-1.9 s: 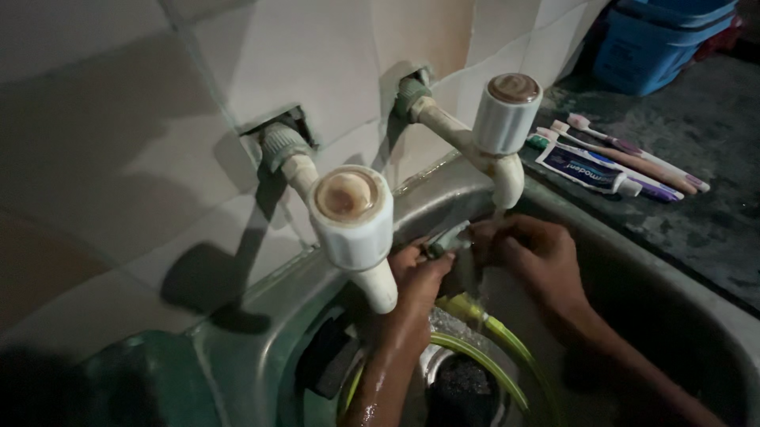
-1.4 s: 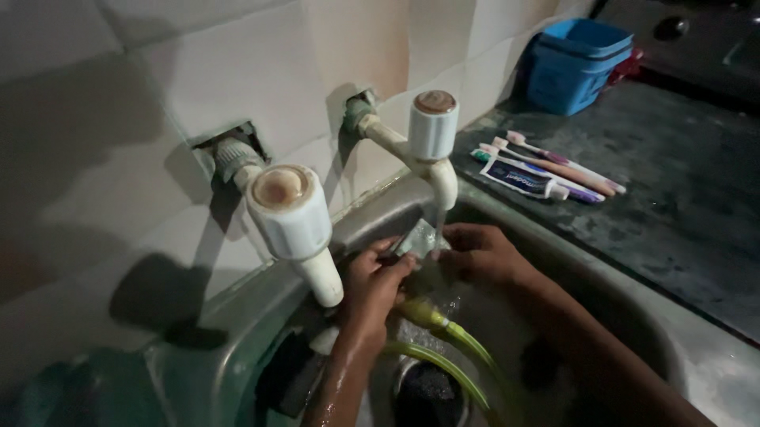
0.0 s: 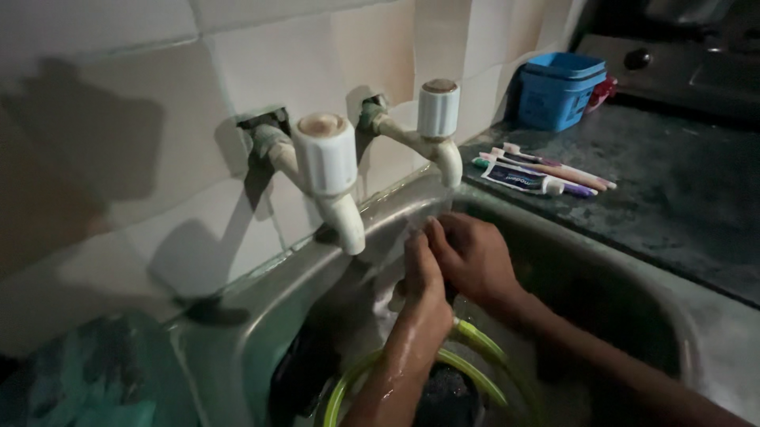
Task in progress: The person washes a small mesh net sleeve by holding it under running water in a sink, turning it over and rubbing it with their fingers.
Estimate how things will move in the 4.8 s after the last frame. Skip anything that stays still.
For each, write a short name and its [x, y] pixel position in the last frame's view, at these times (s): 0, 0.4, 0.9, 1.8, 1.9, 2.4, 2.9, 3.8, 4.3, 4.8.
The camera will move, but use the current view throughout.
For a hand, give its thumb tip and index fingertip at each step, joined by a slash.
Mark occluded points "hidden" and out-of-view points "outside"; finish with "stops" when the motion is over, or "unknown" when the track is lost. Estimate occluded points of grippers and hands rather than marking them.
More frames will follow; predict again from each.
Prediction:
pale green mesh sleeve: hidden [411, 229] [415, 237] [420, 249] [416, 247] hidden hidden [428, 252] [426, 249] [424, 245]
left hand: [411, 235]/[435, 240] [402, 237]/[422, 237] [397, 237]/[422, 241] [425, 246]/[431, 248] [417, 244]/[430, 245] [417, 237]/[429, 253] [416, 248]/[432, 262] [399, 233]/[430, 251] [418, 244]/[444, 247] [415, 244]/[432, 246]
right hand: [429, 229]/[430, 227] [421, 238]/[428, 216] [418, 227]/[407, 254] [435, 234]/[418, 252] [432, 237]/[421, 249] [433, 228]/[424, 245] [438, 232]/[435, 239] [432, 233]/[414, 255] [432, 225]/[423, 248] [434, 223]/[419, 243]

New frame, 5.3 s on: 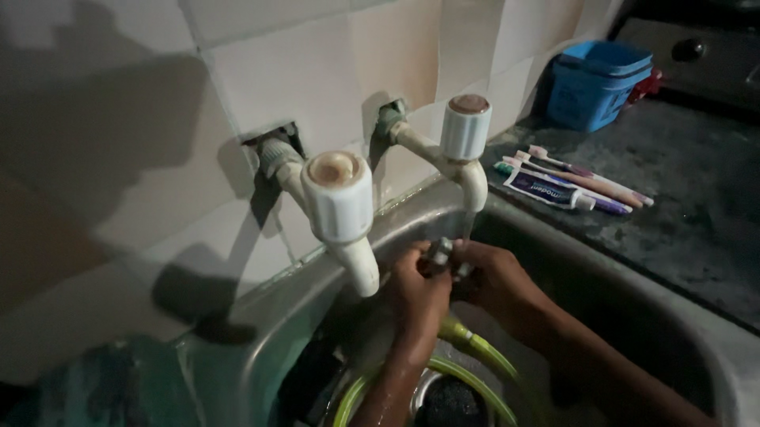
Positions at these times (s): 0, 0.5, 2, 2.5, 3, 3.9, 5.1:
pale green mesh sleeve: [443, 255] [444, 266] [446, 252] [442, 265] [442, 271] [445, 246] [437, 251]
left hand: [448, 255]/[441, 250] [438, 229]/[417, 248] [456, 264]/[445, 288] [428, 241]/[429, 262] [438, 257]/[438, 266] [429, 243]/[424, 240] [407, 261]/[413, 249]
right hand: [457, 242]/[435, 255] [460, 256]/[451, 251] [473, 233]/[464, 227] [465, 237]/[443, 266] [463, 266]/[454, 268] [472, 241]/[461, 240] [470, 231]/[443, 242]

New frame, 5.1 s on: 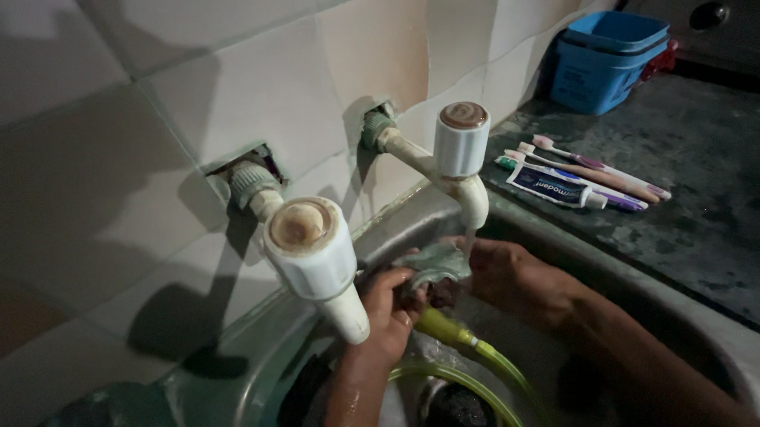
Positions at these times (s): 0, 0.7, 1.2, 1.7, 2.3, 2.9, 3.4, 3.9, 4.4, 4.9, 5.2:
pale green mesh sleeve: [436, 264] [443, 267] [449, 291] [439, 280] [430, 265] [429, 271] [436, 271] [437, 293] [407, 286] [450, 266] [448, 249]
left hand: [404, 275]/[410, 260] [444, 274]/[439, 258] [434, 251]/[455, 248] [424, 265]/[433, 277] [438, 265]/[442, 284] [411, 255]/[424, 257] [404, 240]/[469, 241] [435, 276]/[444, 286] [417, 275]/[440, 288] [441, 254]/[455, 245] [401, 267]/[425, 268]
right hand: [470, 246]/[441, 255] [463, 271]/[451, 258] [447, 281]/[435, 302] [440, 283]/[433, 300] [435, 297]/[437, 300] [439, 261]/[420, 282] [450, 263]/[434, 283] [444, 299]/[439, 298] [435, 338]/[441, 314] [441, 291]/[441, 273] [455, 242]/[437, 262]

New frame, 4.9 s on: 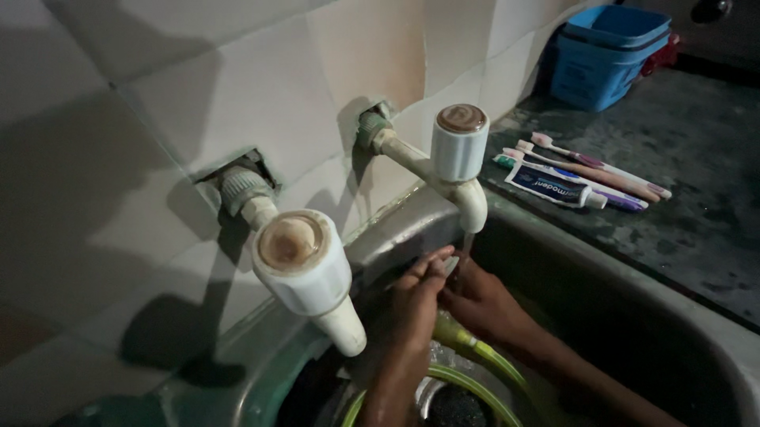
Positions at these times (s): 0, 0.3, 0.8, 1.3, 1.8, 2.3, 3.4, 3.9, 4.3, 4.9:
pale green mesh sleeve: [448, 266] [447, 249] [442, 256] [446, 258] [440, 297] [443, 317] [451, 305] [458, 291] [455, 282] hidden
left hand: [439, 255]/[453, 245] [398, 267]/[423, 267] [419, 265]/[430, 267] [436, 286]/[441, 261] [461, 314]/[428, 258] [442, 296]/[455, 289] [449, 284]/[458, 275] [451, 280]/[457, 295] [454, 286]/[466, 287] [457, 320]/[449, 316]
right hand: [439, 291]/[439, 273] [453, 242]/[435, 262] [438, 261]/[426, 267] [448, 266]/[428, 276] [451, 252]/[431, 273] [458, 241]/[430, 277] [444, 257]/[424, 278] [460, 244]/[439, 261] [467, 248]/[419, 252] [436, 261]/[426, 273]

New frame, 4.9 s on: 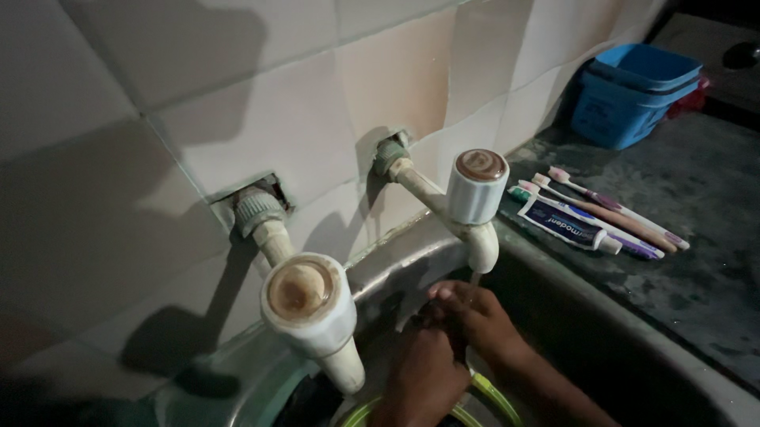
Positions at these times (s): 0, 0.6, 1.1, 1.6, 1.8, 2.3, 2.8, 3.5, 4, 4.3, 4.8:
pale green mesh sleeve: hidden hidden [446, 278] [408, 312] [426, 297] [441, 296] [434, 280] [466, 329] hidden hidden hidden
left hand: [459, 352]/[451, 346] [444, 336]/[444, 315] [424, 291]/[429, 301] [365, 283]/[423, 277] [397, 286]/[427, 269] [430, 288]/[433, 288] [419, 286]/[414, 273] [404, 301]/[408, 283] [446, 422]/[449, 415] outside [448, 409]/[457, 379]
right hand: [443, 289]/[431, 299] [439, 291]/[428, 275] [447, 283]/[437, 302] [417, 344]/[409, 285] [424, 319]/[422, 300] [456, 284]/[459, 282] [451, 280]/[455, 285] [491, 335]/[476, 306] outside/[474, 417] [491, 396]/[475, 379] [478, 363]/[468, 346]

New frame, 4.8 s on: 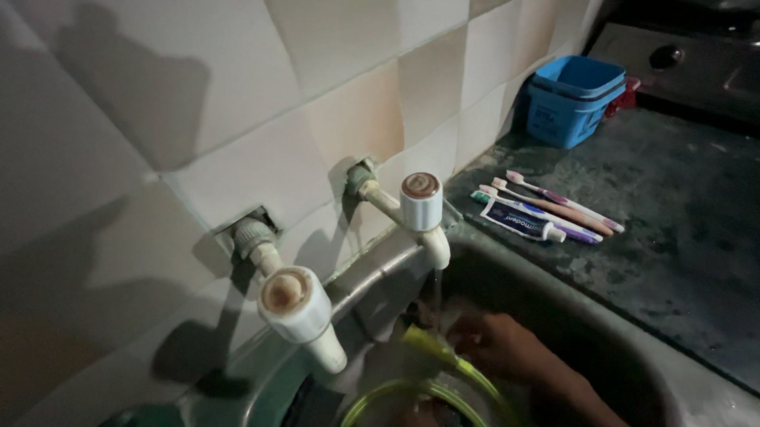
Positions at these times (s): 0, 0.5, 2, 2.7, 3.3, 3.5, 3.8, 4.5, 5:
dark mesh scrubber: [435, 414] [432, 348] [429, 304] [424, 306] [406, 314] [407, 317] [422, 304] [419, 318] [384, 332]
left hand: [439, 395]/[447, 369] [431, 354]/[437, 320] [371, 289]/[392, 285] [400, 298]/[412, 290] [385, 303]/[374, 303] [387, 303]/[378, 302] [402, 307]/[401, 294] [390, 298]/[398, 294] [364, 297]/[375, 280]
right hand: [462, 353]/[454, 340] [453, 313]/[445, 302] [444, 278]/[425, 290] [425, 293]/[420, 293] [412, 304]/[412, 290] [413, 302]/[411, 295] [433, 292]/[433, 284] [433, 302]/[436, 318] [401, 318]/[398, 329]

